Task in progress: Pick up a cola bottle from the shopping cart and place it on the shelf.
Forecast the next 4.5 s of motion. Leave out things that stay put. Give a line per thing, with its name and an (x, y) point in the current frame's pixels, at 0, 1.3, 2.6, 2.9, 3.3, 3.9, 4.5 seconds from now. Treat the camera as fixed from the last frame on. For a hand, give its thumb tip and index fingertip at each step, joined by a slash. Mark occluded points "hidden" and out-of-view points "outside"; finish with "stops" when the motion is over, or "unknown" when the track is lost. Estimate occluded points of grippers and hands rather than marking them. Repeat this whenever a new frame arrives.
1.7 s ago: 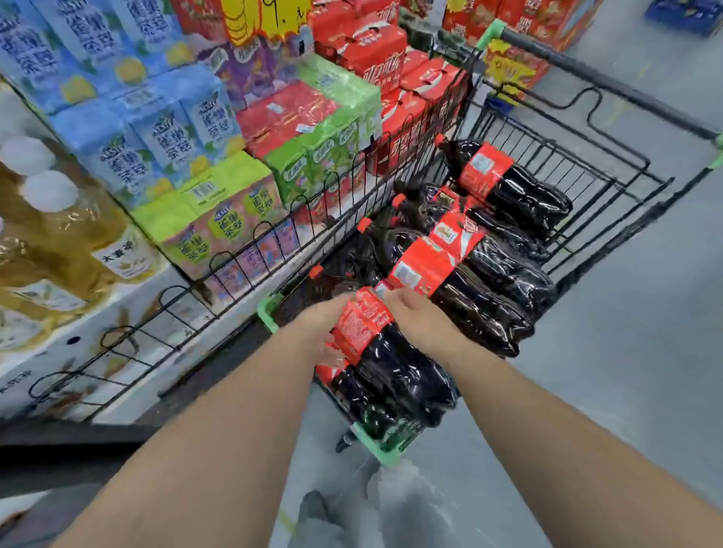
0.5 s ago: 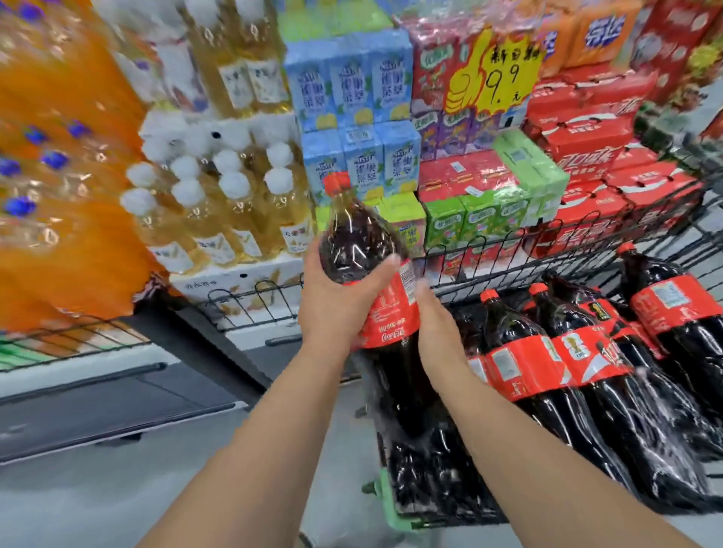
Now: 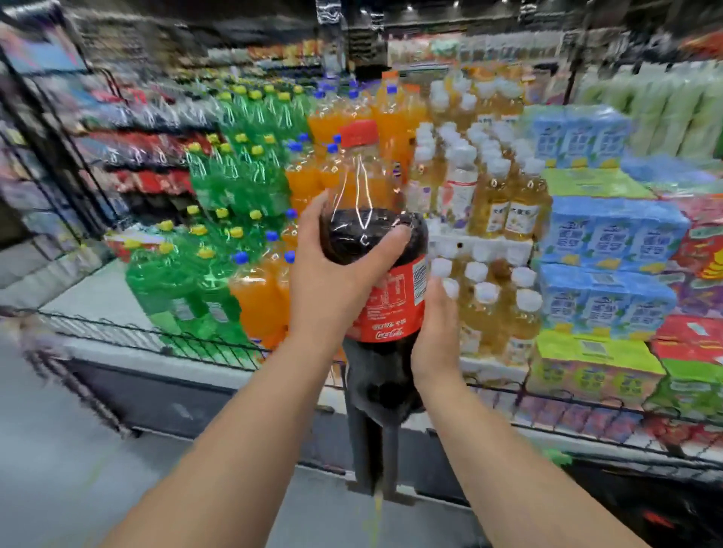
red-capped cola bottle: (378, 277) (44, 137) (157, 180) (163, 182) (162, 180) (131, 154) hidden
left hand: (404, 235)/(334, 189) (32, 102)/(15, 83) (156, 172)/(165, 160) (168, 178)/(170, 161) (169, 173)/(168, 160) (146, 156)/(138, 169) (203, 190)/(181, 206)
right hand: (425, 271)/(393, 263) (83, 140)/(70, 139) (196, 197)/(187, 202) (202, 203)/(188, 203) (195, 194)/(185, 197) (163, 173)/(159, 180) (211, 217)/(202, 230)

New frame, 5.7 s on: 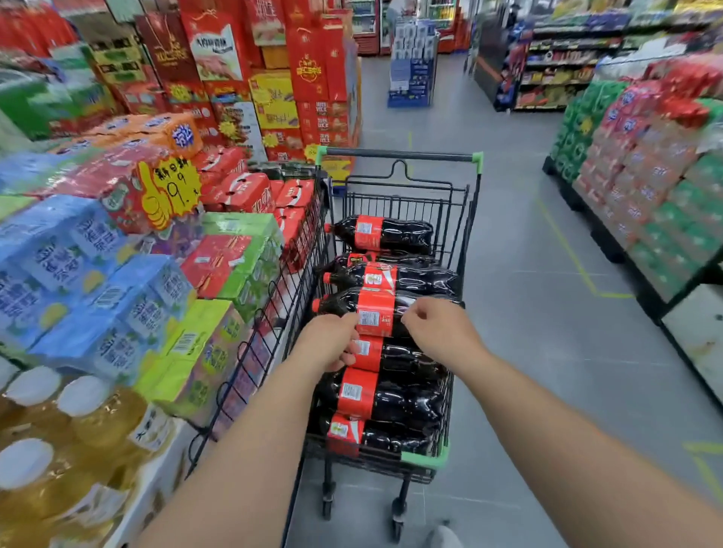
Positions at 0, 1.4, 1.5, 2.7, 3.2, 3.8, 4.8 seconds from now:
red-capped cola bottle: (382, 313) (384, 323) (391, 318) (56, 463) hidden hidden hidden
left hand: (352, 316)/(355, 338) (347, 264)/(334, 294) (353, 259)/(339, 284) unknown
right hand: (407, 309)/(408, 327) (390, 275)/(393, 295) (396, 267)/(394, 289) (104, 354)/(30, 424) unknown

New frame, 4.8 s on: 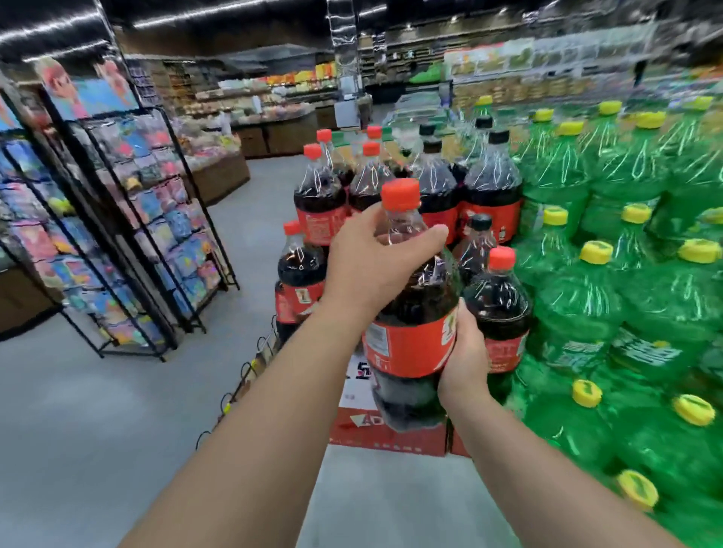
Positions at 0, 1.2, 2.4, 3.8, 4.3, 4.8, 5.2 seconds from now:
red-capped cola bottle: (409, 316) (420, 327) (414, 320) stops
left hand: (445, 228)/(425, 228) (437, 274)/(424, 282) (569, 375)/(553, 395) unknown
right hand: (450, 298)/(421, 289) (450, 329)/(433, 323) (620, 410)/(606, 428) unknown

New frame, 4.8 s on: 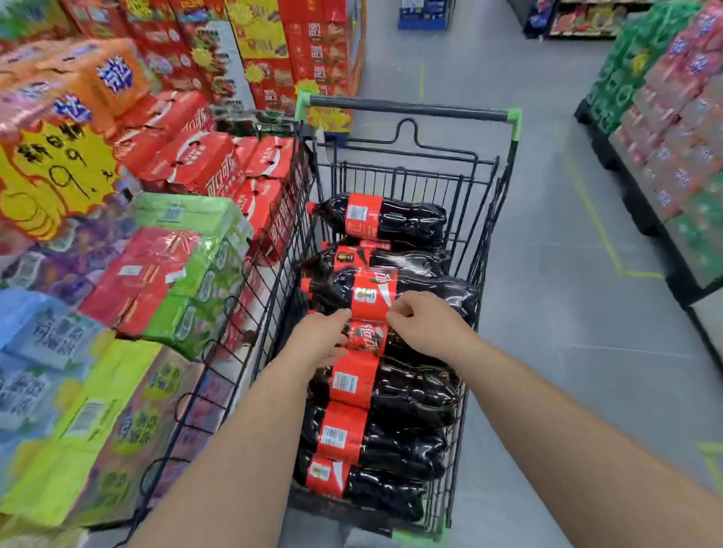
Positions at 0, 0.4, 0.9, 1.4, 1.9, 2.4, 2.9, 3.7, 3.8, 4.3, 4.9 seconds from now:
red-capped cola bottle: (386, 293) (386, 293) (381, 299) (396, 277) (331, 231) hidden hidden hidden hidden hidden hidden
left hand: (349, 309)/(341, 324) (361, 280)/(357, 300) (330, 257)/(329, 292) (355, 223)/(342, 235) (299, 115)/(274, 126) unknown
right hand: (388, 311)/(389, 316) (387, 280)/(392, 276) (384, 270)/(386, 278) (399, 238)/(387, 262) (331, 210)/(315, 225) unknown

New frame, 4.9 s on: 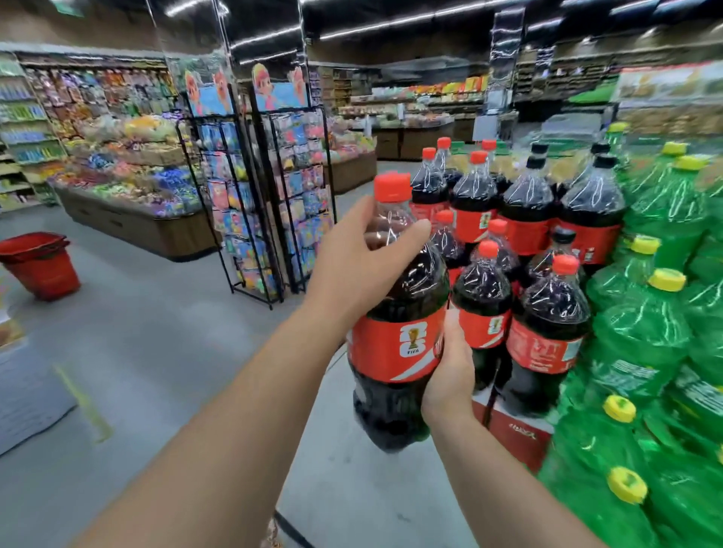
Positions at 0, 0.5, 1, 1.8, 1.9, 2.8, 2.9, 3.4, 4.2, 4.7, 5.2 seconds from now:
red-capped cola bottle: (398, 322) (383, 284) (406, 285) (419, 288) (418, 291) (410, 296) (410, 296) hidden hidden hidden hidden
left hand: (425, 221)/(416, 217) (410, 231)/(403, 224) (427, 245)/(426, 239) (436, 256)/(437, 246) (433, 263)/(428, 243) (481, 333)/(451, 355) (538, 378)/(503, 405) unknown
right hand: (442, 306)/(410, 298) (426, 292)/(408, 278) (445, 302)/(428, 298) (446, 301)/(437, 309) (446, 302)/(440, 313) (553, 392)/(540, 408) (645, 466)/(628, 486) unknown

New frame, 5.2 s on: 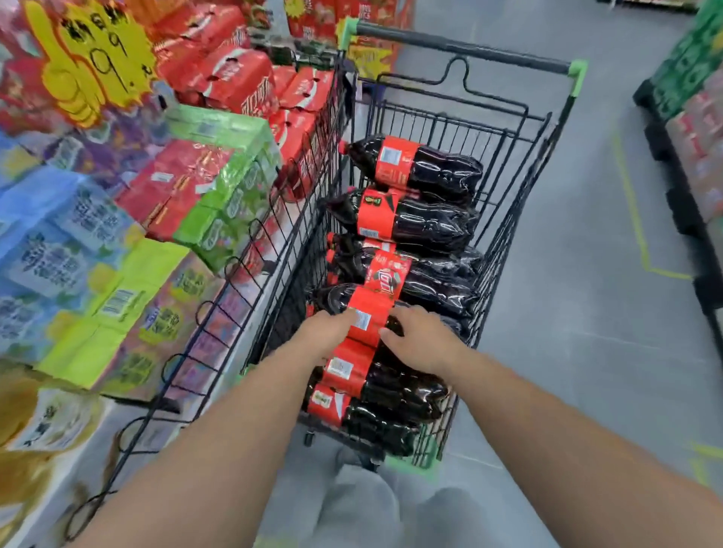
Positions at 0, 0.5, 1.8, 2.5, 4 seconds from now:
black-capped cola bottle: (378, 316) (371, 322) (369, 173) hidden hidden
left hand: (356, 309)/(340, 328) (328, 280)/(321, 312) (409, 59)/(339, 48) unknown
right hand: (379, 327)/(386, 312) (378, 293)/(386, 292) (369, 155)/(327, 159) unknown

